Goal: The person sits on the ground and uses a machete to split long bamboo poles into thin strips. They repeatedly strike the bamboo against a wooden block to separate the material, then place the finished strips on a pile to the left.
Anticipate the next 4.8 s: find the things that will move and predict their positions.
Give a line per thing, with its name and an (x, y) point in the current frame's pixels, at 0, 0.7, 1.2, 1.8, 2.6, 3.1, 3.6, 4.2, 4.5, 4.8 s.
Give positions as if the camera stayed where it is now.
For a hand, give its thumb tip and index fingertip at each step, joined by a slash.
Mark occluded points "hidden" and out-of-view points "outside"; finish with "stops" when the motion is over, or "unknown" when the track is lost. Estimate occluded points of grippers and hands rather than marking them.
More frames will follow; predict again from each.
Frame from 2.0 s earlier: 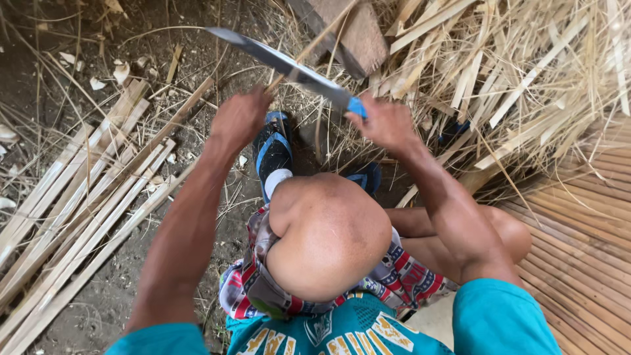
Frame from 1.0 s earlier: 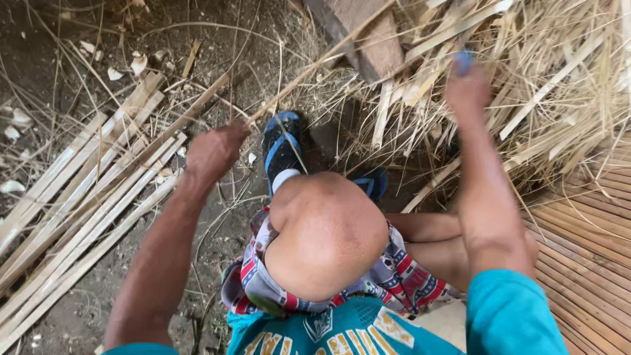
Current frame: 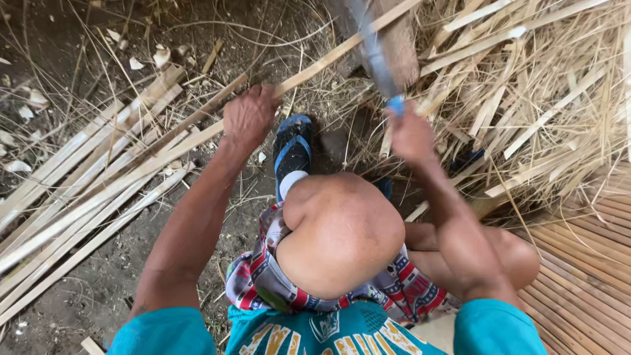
machete with blue handle: (375, 57) (338, 78) (328, 82) (426, 52) (432, 51) (412, 55) (423, 52) (360, 79) (367, 70) (414, 49)
long bamboo strip: (272, 95) (251, 109) (276, 92) (246, 114) (261, 97) (290, 86) (261, 105) (262, 97) (257, 100) (260, 106)
left hand: (279, 95)/(265, 97) (255, 116)/(239, 125) (281, 98)/(269, 106) (246, 115)/(239, 126) (267, 102)/(258, 105) (308, 84)/(306, 83) (263, 109)/(259, 110) (259, 99)/(253, 104) (249, 106)/(245, 107) (262, 106)/(252, 108)
right hand: (391, 108)/(398, 110) (399, 112)/(411, 109) (363, 128)/(377, 129) (430, 91)/(424, 101) (432, 91)/(436, 104) (414, 103)/(415, 113) (430, 91)/(435, 98) (391, 117)/(403, 120) (401, 121)/(418, 124) (425, 97)/(429, 109)

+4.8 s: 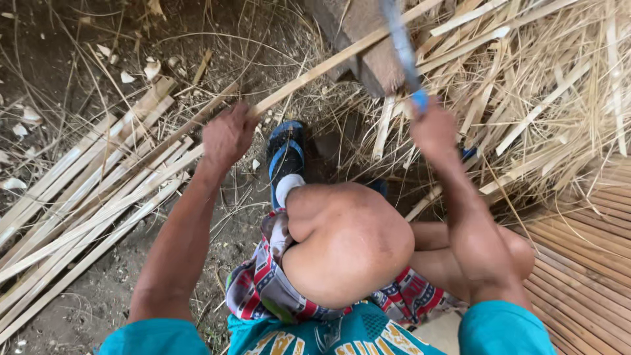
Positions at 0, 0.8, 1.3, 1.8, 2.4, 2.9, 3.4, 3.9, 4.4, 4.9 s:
machete with blue handle: (404, 51) (337, 81) (304, 108) (413, 57) (407, 54) (372, 60) (378, 57) (321, 89) (409, 59) (387, 58)
long bamboo strip: (252, 112) (266, 108) (258, 113) (231, 132) (248, 102) (260, 106) (252, 121) (273, 116) (243, 131) (267, 119)
left hand: (255, 113)/(244, 115) (267, 113)/(264, 114) (252, 112)/(258, 109) (235, 140)/(228, 124) (248, 107)/(251, 104) (266, 109)/(258, 122) (253, 119)/(245, 127) (277, 120)/(271, 113) (246, 134)/(241, 136) (270, 120)/(259, 129)
right hand: (417, 98)/(422, 110) (367, 136)/(381, 134) (346, 146)/(363, 145) (416, 102)/(428, 111) (411, 101)/(420, 107) (378, 102)/(381, 103) (394, 112)/(403, 110) (354, 137)/(369, 135) (418, 100)/(428, 105) (388, 109)/(394, 119)

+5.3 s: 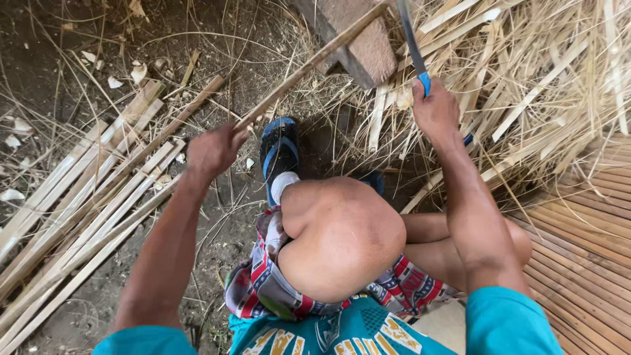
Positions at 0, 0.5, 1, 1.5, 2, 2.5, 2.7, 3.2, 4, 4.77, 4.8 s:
machete with blue handle: (411, 41) (344, 64) (391, 50) (437, 31) (316, 106) (289, 127) (370, 57) (307, 103) (416, 55) (411, 43) (387, 48)
long bamboo strip: (236, 130) (283, 86) (268, 100) (255, 122) (262, 122) (258, 120) (254, 126) (266, 116) (282, 108) (251, 120) (258, 117)
left hand: (248, 133)/(234, 140) (300, 80)/(295, 78) (278, 100)/(273, 92) (261, 126)/(253, 130) (261, 127)/(251, 131) (258, 124)/(250, 132) (257, 129)/(252, 130) (262, 120)/(259, 119) (310, 100)/(312, 77) (254, 120)/(250, 124) (259, 117)/(255, 121)
right hand: (416, 84)/(423, 96) (369, 115)/(382, 116) (395, 94)/(404, 99) (432, 69)/(431, 83) (372, 126)/(388, 124) (342, 149)/(358, 143) (382, 107)/(393, 113) (352, 140)/(364, 135) (410, 97)/(410, 108) (409, 95)/(418, 96) (396, 99)/(407, 98)

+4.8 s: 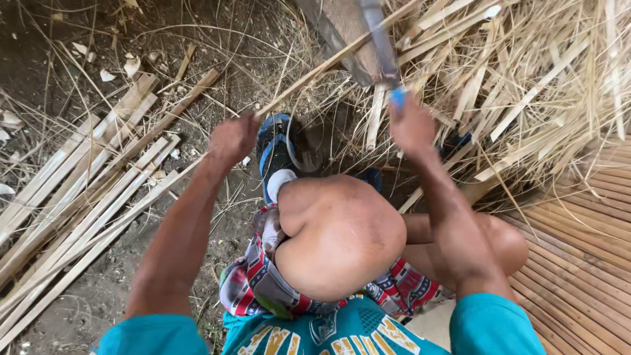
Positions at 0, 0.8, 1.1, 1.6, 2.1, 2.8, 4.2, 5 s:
machete with blue handle: (384, 49) (402, 49) (450, 41) (371, 51) (320, 75) (427, 37) (390, 47) (370, 50)
long bamboo strip: (255, 116) (246, 130) (218, 136) (254, 120) (252, 116) (253, 126) (264, 88) (254, 117)
left hand: (256, 116)/(252, 120) (253, 132)/(247, 132) (221, 142)/(215, 137) (256, 125)/(245, 122) (253, 117)/(245, 128) (257, 129)/(249, 129) (275, 93)/(269, 87) (244, 123)/(248, 119)
right hand: (393, 100)/(404, 99) (403, 100)/(413, 101) (431, 83)/(437, 90) (379, 102)/(392, 106) (351, 127)/(361, 125) (427, 70)/(429, 82) (392, 88)/(395, 99) (385, 96)/(398, 103)

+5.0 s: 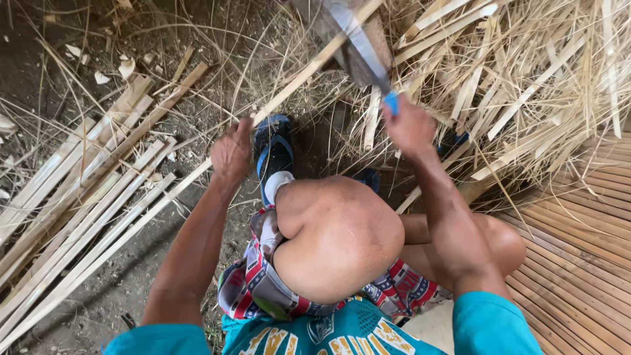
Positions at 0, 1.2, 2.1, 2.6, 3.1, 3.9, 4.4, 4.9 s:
machete with blue handle: (366, 54) (366, 65) (438, 65) (357, 105) (305, 123) (351, 92) (313, 99) (386, 62)
long bamboo strip: (252, 122) (247, 133) (230, 140) (265, 117) (270, 119) (235, 135) (260, 119) (259, 129)
left hand: (242, 129)/(246, 124) (252, 130)/(245, 137) (226, 142)/(225, 140) (267, 120)/(258, 123) (270, 119)/(264, 119) (234, 139)/(227, 139) (261, 124)/(250, 126) (262, 136)/(254, 124)
right hand: (381, 100)/(394, 106) (380, 116)/(394, 114) (431, 98)/(434, 104) (407, 110)/(419, 112) (372, 126)/(384, 126) (400, 121)/(407, 128) (347, 143)/(359, 140) (394, 108)/(399, 116)

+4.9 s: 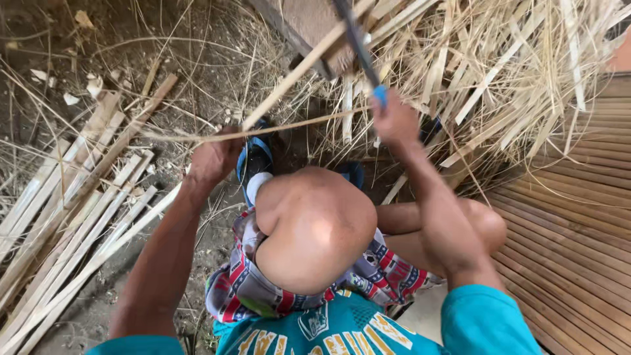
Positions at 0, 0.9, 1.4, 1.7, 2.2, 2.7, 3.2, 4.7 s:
machete with blue handle: (360, 51) (369, 47) (463, 70) (482, 74) (457, 79) (456, 78) (423, 54) (371, 6)
long bamboo strip: (240, 132) (226, 134) (245, 120) (245, 120) (256, 81) (253, 71) (251, 76) (256, 97)
thin bamboo shaving: (281, 127) (281, 127) (256, 50) hidden hidden hidden hidden hidden
left hand: (243, 140)/(234, 128) (231, 142)/(217, 132) (134, 46)/(150, 33) (417, 40)/(407, 51) (329, 41)/(325, 31) (307, 54)/(301, 41) (275, 48)/(274, 32) (276, 88)/(269, 76)
right hand: (373, 98)/(380, 105) (381, 92)/(391, 98) (450, 100)/(438, 111) (466, 102)/(448, 115) (437, 116)/(437, 121) (436, 114)/(435, 122) (413, 90)/(421, 82) (379, 62)/(393, 37)

